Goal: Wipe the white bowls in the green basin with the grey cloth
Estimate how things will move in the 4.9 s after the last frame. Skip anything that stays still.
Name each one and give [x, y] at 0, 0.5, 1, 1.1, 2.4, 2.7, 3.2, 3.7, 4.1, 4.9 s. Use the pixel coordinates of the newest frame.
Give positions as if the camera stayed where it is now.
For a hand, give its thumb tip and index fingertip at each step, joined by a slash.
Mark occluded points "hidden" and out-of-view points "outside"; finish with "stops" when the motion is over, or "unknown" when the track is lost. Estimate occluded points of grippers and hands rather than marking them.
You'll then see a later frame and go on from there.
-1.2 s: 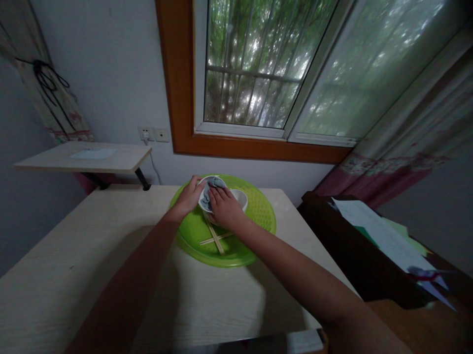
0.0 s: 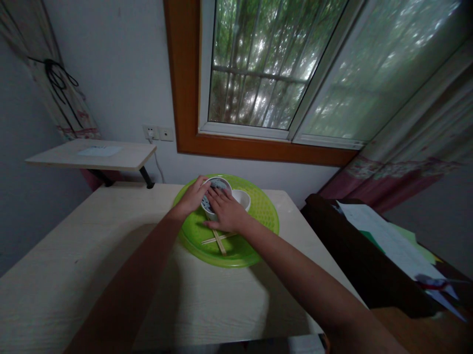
left hand: [208, 182]/[210, 183] [206, 180]/[205, 178] [202, 179]/[202, 176] [203, 179]/[202, 176] [205, 180]/[207, 177] [209, 182]/[214, 181] [205, 180]/[208, 179] [207, 181]/[211, 179] [208, 181]/[213, 181] [203, 179]/[204, 170]
right hand: [204, 225]/[205, 193] [209, 216]/[211, 197] [210, 220]/[206, 206] [212, 218]/[208, 206] [213, 220]/[206, 201] [210, 218]/[207, 194] [214, 211]/[216, 205] [213, 214]/[206, 202] [212, 213]/[209, 189] [206, 220]/[205, 203]

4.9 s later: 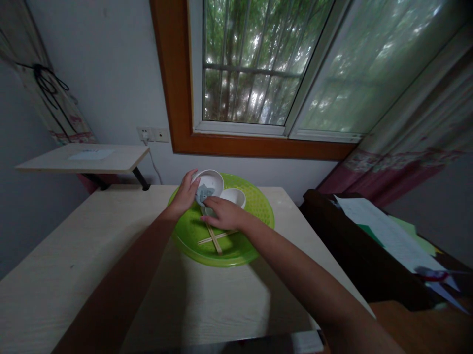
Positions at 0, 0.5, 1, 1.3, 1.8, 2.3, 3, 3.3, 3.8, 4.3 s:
right hand: [201, 220]/[201, 203] [211, 208]/[208, 196] [212, 208]/[209, 199] [210, 215]/[204, 205] [208, 212]/[210, 206] [217, 207]/[209, 189] [212, 206]/[204, 202] [213, 205]/[207, 204] [213, 211]/[206, 202] [209, 221]/[197, 198]

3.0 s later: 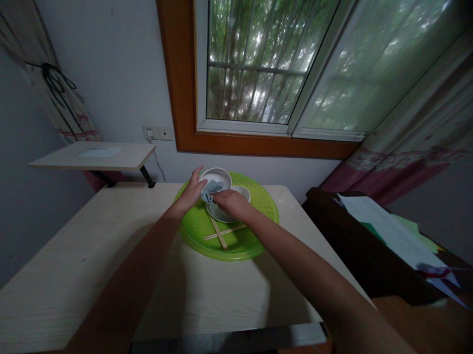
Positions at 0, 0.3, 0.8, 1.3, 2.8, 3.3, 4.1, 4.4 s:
grey cloth: [211, 190] [211, 190] [210, 195] [207, 196] [213, 188] [204, 197] [209, 192] [206, 199]
left hand: [206, 180]/[204, 166] [203, 175]/[204, 173] [205, 177]/[204, 172] [207, 178]/[211, 173] [203, 175]/[204, 168] [202, 175]/[203, 172] [202, 175]/[204, 172] [204, 177]/[206, 174]
right hand: [217, 203]/[209, 199] [218, 202]/[211, 201] [217, 208]/[210, 200] [214, 217]/[202, 195] [219, 204]/[213, 195] [214, 217]/[202, 196] [216, 213]/[206, 198] [215, 219]/[202, 195]

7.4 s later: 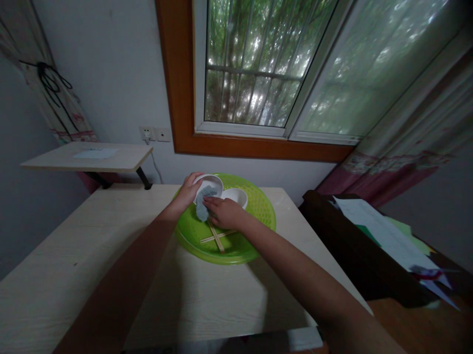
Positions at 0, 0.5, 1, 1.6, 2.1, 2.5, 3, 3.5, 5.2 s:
grey cloth: [204, 201] [210, 193] [204, 204] [210, 194] [211, 197] [203, 205] [211, 193] [203, 206] [209, 195]
right hand: [212, 218]/[204, 202] [217, 206]/[212, 195] [211, 219]/[201, 202] [212, 205]/[211, 197] [208, 210]/[211, 205] [210, 216]/[202, 205] [211, 204]/[212, 195] [203, 222]/[200, 206] [206, 216]/[207, 194]

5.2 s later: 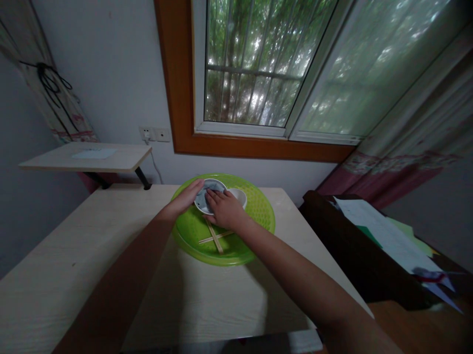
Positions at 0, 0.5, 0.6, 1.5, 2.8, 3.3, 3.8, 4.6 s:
white bowl with red markings: [210, 196] [207, 194] [207, 194] [208, 195] [209, 197] [212, 193] [213, 190] [213, 187]
grey cloth: [208, 196] [204, 199] [203, 200] [227, 177] [212, 190] [214, 185] [218, 188] [220, 190]
left hand: [205, 181]/[208, 182] [200, 180]/[203, 182] [200, 180]/[204, 183] [201, 179]/[206, 182] [205, 180]/[209, 180] [212, 189]/[212, 176] [201, 196]/[209, 180] [201, 189]/[207, 176]
right hand: [205, 217]/[206, 195] [207, 216]/[208, 211] [206, 216]/[206, 212] [247, 160]/[242, 166] [219, 189]/[217, 187] [223, 185]/[219, 184] [226, 188]/[220, 178] [228, 188]/[221, 182]

